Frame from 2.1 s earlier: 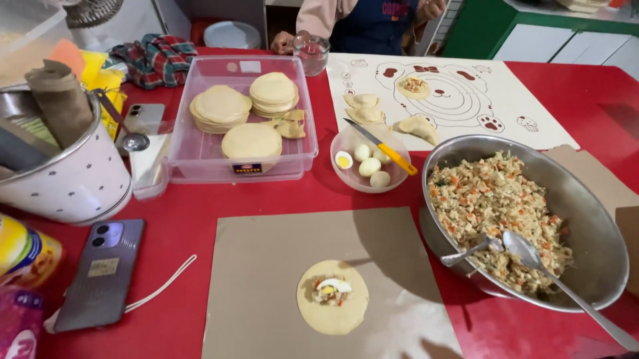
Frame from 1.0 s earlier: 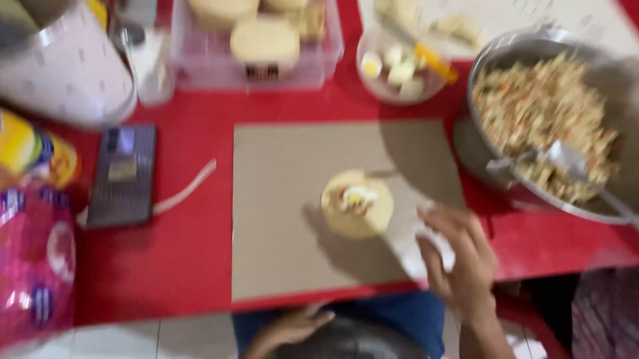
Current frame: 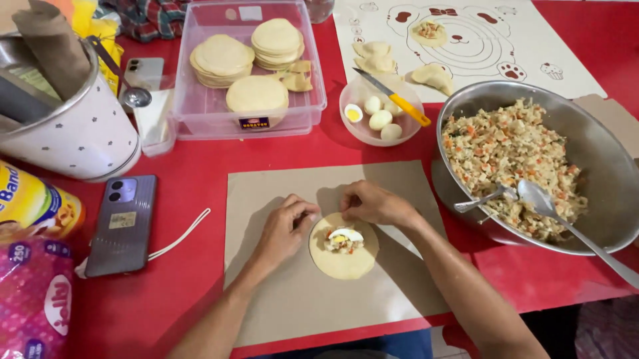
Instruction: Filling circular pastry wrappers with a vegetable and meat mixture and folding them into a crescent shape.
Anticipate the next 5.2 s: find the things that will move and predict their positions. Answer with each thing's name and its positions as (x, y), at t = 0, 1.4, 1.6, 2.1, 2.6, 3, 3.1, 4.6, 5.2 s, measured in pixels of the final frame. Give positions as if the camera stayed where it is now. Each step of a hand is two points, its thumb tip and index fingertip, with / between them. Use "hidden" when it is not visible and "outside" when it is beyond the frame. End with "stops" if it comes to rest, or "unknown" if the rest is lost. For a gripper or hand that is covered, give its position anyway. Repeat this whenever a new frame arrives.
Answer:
round pastry wrapper with filling: (343, 245) (343, 245) (343, 245) (345, 237) (345, 240) (342, 236) (342, 236) (345, 239) (353, 237)
left hand: (314, 216)/(320, 211) (341, 220)/(341, 216) (342, 219)/(344, 217) (343, 219)/(347, 218) (348, 227)/(349, 219) (349, 233)/(351, 222) (349, 232)/(351, 222) (341, 228)/(348, 225) (349, 227)/(356, 218)
right hand: (345, 219)/(343, 215) (360, 237)/(356, 234) (348, 284)/(350, 278) (357, 263)/(353, 260) (349, 271)/(347, 268) (353, 251)/(346, 251) (353, 249)/(347, 250) (349, 231)/(347, 223) (354, 222)/(357, 206)

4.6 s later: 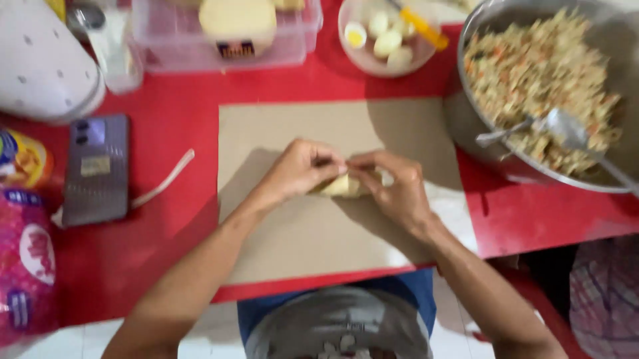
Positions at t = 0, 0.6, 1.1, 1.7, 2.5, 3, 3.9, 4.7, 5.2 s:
round pastry wrapper with filling: (347, 183) (356, 180) (350, 172) (361, 182) (364, 185) (363, 189) (364, 202) (363, 201) (359, 196)
left hand: (342, 172)/(349, 169) (351, 170)/(359, 159) (359, 187)/(357, 152) (361, 192)/(357, 163) (364, 190)/(365, 167) (366, 182)/(364, 170) (364, 191)/(366, 183) (370, 190)/(375, 186) (374, 224)/(358, 156)
right hand: (352, 175)/(349, 166) (357, 164)/(361, 146) (359, 174)/(363, 154) (366, 187)/(380, 163) (373, 196)/(383, 176) (369, 196)/(377, 184) (389, 201)/(384, 181) (375, 199)/(381, 190) (390, 187)/(391, 183)

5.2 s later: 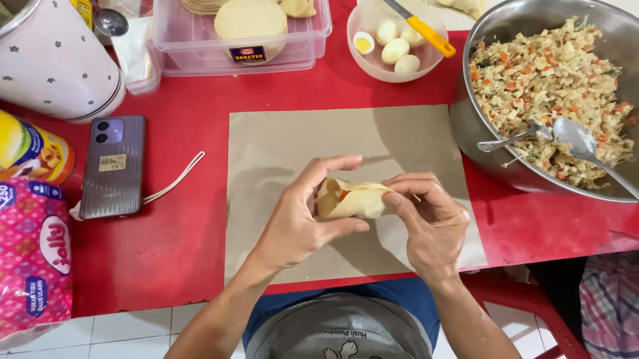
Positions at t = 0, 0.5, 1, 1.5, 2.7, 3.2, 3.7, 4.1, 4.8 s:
left hand: (369, 226)/(356, 160) (368, 207)/(362, 182) (372, 215)/(369, 183) (362, 211)/(360, 184) (342, 197)/(348, 195) (332, 191)/(336, 180) (349, 188)/(344, 166) (352, 187)/(352, 179) (349, 175)/(348, 186)
right hand: (388, 192)/(389, 188) (379, 200)/(382, 181) (379, 192)/(382, 181) (361, 201)/(364, 189) (351, 197)/(351, 192) (356, 191)/(359, 180) (372, 173)/(368, 168) (372, 175)/(371, 177) (372, 182)/(363, 188)

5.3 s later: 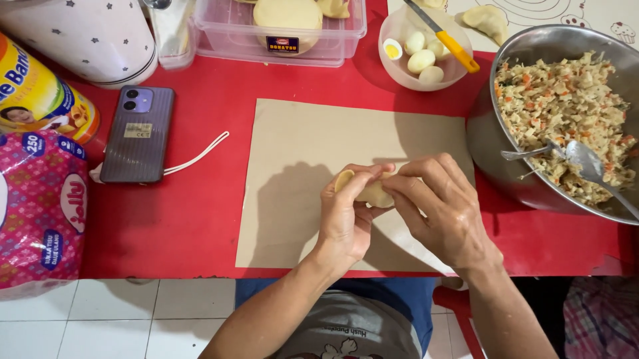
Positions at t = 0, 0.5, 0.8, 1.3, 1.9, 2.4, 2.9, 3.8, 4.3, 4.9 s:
round pastry wrapper with filling: (370, 190) (373, 188) (384, 194) (382, 191) (379, 188) (372, 185) (374, 184) (372, 182) stops
left hand: (375, 170)/(376, 176) (376, 165)/(383, 175) (393, 191)/(385, 182) (391, 183)/(385, 173) (381, 176)/(379, 166) (368, 170)/(368, 166) (372, 170)/(370, 167) (365, 164)/(361, 161) (360, 162)/(356, 157) (359, 162)/(355, 158)
right hand: (390, 183)/(389, 184) (392, 179)/(390, 177) (397, 175)/(394, 168) (403, 188)/(409, 178) (396, 196)/(410, 170) (394, 197)/(412, 177) (397, 193)/(412, 194) (394, 184)/(397, 170) (393, 186)/(406, 163) (388, 185)/(396, 173)

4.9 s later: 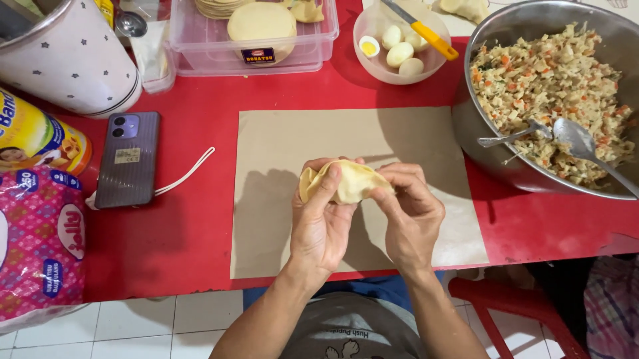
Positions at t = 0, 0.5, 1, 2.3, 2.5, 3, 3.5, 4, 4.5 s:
round pastry wrapper with filling: (346, 182) (341, 183) (343, 183) (367, 185) (366, 184) (371, 181) stops
left hand: (336, 165)/(333, 161) (339, 168)/(336, 163) (344, 167)/(341, 163) (356, 181)/(355, 173) (356, 179)/(355, 173) (360, 180)/(362, 158) (361, 180)/(357, 165) (360, 180)/(357, 169) (359, 182)/(355, 174)
right hand: (368, 185)/(376, 172) (361, 180)/(366, 172) (365, 175)/(367, 170) (383, 170)/(385, 163) (363, 184)/(369, 161) (367, 167)/(373, 162) stops

